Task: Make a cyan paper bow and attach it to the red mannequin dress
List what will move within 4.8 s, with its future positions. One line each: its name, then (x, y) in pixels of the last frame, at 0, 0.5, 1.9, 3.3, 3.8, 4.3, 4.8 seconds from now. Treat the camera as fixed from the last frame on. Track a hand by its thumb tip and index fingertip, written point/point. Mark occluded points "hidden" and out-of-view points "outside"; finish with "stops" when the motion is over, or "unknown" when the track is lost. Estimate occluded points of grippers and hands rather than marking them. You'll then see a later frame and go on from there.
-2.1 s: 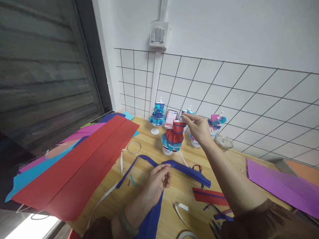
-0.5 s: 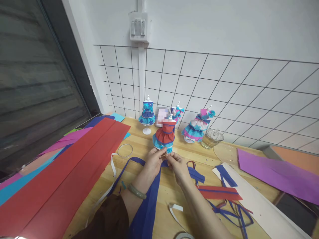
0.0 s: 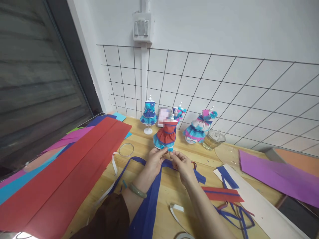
mini mannequin in red dress: (166, 136) (166, 136) (167, 136) (167, 135) (167, 135) (166, 136) (180, 134)
left hand: (167, 149)/(166, 146) (167, 148)/(166, 146) (167, 148)/(166, 146) (165, 147)/(166, 145) (165, 147)/(165, 147) (149, 142)/(160, 147) (148, 142)/(157, 146)
right hand: (170, 153)/(170, 154) (167, 153)/(168, 159) (170, 146)/(170, 148) (171, 147)/(172, 150) (181, 141)/(181, 143) (172, 117)/(172, 115) (193, 111)/(192, 117)

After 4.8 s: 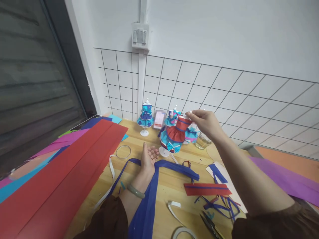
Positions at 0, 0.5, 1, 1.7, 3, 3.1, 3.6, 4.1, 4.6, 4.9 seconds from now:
mini mannequin in red dress: (175, 135) (209, 144) (208, 144) (211, 146) stops
wide dark blue paper sheet: (150, 195) (150, 195) (150, 195) (150, 195) (106, 162) (102, 166) (98, 177) stops
red paper strip with blue trim: (207, 189) (207, 189) (207, 189) (207, 189) (207, 189) (207, 189) (207, 189) (207, 187) (212, 188) (219, 181)
roll of white tape: (184, 234) (184, 234) (184, 234) (184, 234) outside outside outside outside stops
left hand: (146, 143)/(154, 147) (150, 144)/(156, 148) (151, 143)/(157, 147) (163, 146)/(163, 149) (101, 155)/(102, 151) (95, 160)/(96, 151) (160, 191)/(161, 185) (166, 189)/(168, 187) stops
right hand: (187, 113)/(186, 119) (224, 124)/(221, 129) (220, 126)/(218, 130) (247, 132)/(246, 125) outside/(197, 231) outside/(207, 234) outside (201, 199)/(197, 199) (196, 185)/(194, 189) (235, 184)/(230, 183)

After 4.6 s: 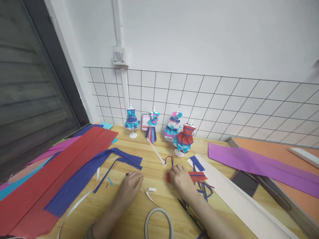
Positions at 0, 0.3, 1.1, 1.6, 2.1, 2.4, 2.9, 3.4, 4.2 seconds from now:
red paper strip with blue trim: (191, 177) (195, 169) (179, 203) (168, 220) (161, 205) (164, 199) (164, 196) (166, 193) (158, 190)
left hand: (141, 179)/(146, 178) (143, 178)/(147, 177) (171, 196)/(173, 174) (165, 186)/(172, 186) (154, 178)/(158, 177) (152, 180)/(155, 178) (154, 179)/(156, 176) (159, 179)/(163, 174) (145, 173)/(148, 170)
right hand: (173, 173)/(172, 178) (198, 166)/(196, 166) (174, 179)/(169, 176) (172, 185)/(170, 171) (172, 212)/(170, 197) (181, 205)/(178, 195) (186, 216)/(181, 199) (188, 211)/(181, 196) (188, 196)/(181, 187)

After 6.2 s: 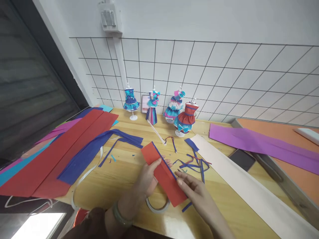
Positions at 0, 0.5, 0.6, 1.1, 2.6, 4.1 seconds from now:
red paper strip with blue trim: (164, 175) (163, 176) (163, 177) (168, 187) (181, 201) (164, 190)
left hand: (163, 159)/(165, 156) (160, 159)/(161, 159) (161, 160)/(162, 161) (156, 159)/(158, 157) (170, 171)/(174, 176) (146, 159)/(147, 160)
right hand: (180, 178)/(175, 174) (178, 182)/(176, 188) (176, 184)/(174, 187) (183, 189)/(184, 199) (175, 175)/(177, 185) (189, 199)/(187, 209)

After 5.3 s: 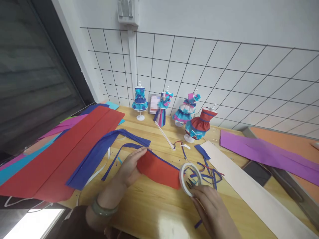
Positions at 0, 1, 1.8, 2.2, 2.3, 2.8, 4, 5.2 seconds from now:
red paper strip with blue trim: (159, 170) (157, 176) (153, 176) (147, 186) stops
roll of white tape: (191, 179) (247, 206) stops
yellow and black thread snips: (193, 185) (193, 185) (193, 185) (193, 185) hidden hidden hidden (199, 193)
bunch of thin blue paper offcuts: (208, 175) (208, 175) (202, 173) (185, 181) (180, 190) (169, 181) (150, 183) (116, 208)
thin curled red and blue offcut: (180, 145) (180, 145) (180, 145) (180, 145) (180, 145) (180, 145) (170, 159) hidden
left hand: (147, 150)/(149, 149) (143, 172)/(143, 162) (142, 172)/(146, 166) (182, 195)/(178, 161) (197, 213)/(187, 165) (172, 168)/(174, 180) (152, 160)/(160, 169) (131, 198)/(137, 186)
right hand: (194, 200)/(189, 193) (257, 234)/(243, 217) (210, 171)/(204, 173) (198, 180)/(190, 181) (189, 189)/(179, 190) (183, 185)/(172, 179) (172, 169)/(171, 175) (195, 176)/(196, 177)

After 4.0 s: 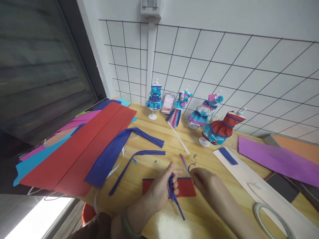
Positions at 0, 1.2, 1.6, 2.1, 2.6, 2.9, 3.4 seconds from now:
yellow and black thread snips: hidden (219, 202) (207, 208) stops
bunch of thin blue paper offcuts: (172, 189) (137, 212) (134, 211) (123, 208) (118, 217) (109, 195) (79, 201)
left hand: (173, 164)/(180, 174) (152, 202)/(156, 190) (147, 183)/(155, 190) (132, 189)/(139, 177) (126, 206)/(135, 190) (117, 188)/(121, 187) (80, 180)/(92, 175)
right hand: (192, 175)/(190, 182) (214, 184)/(213, 184) (178, 189)/(178, 177) (129, 211)/(139, 181) (129, 206)/(128, 206) (107, 219)/(104, 213) (134, 166)/(133, 164)

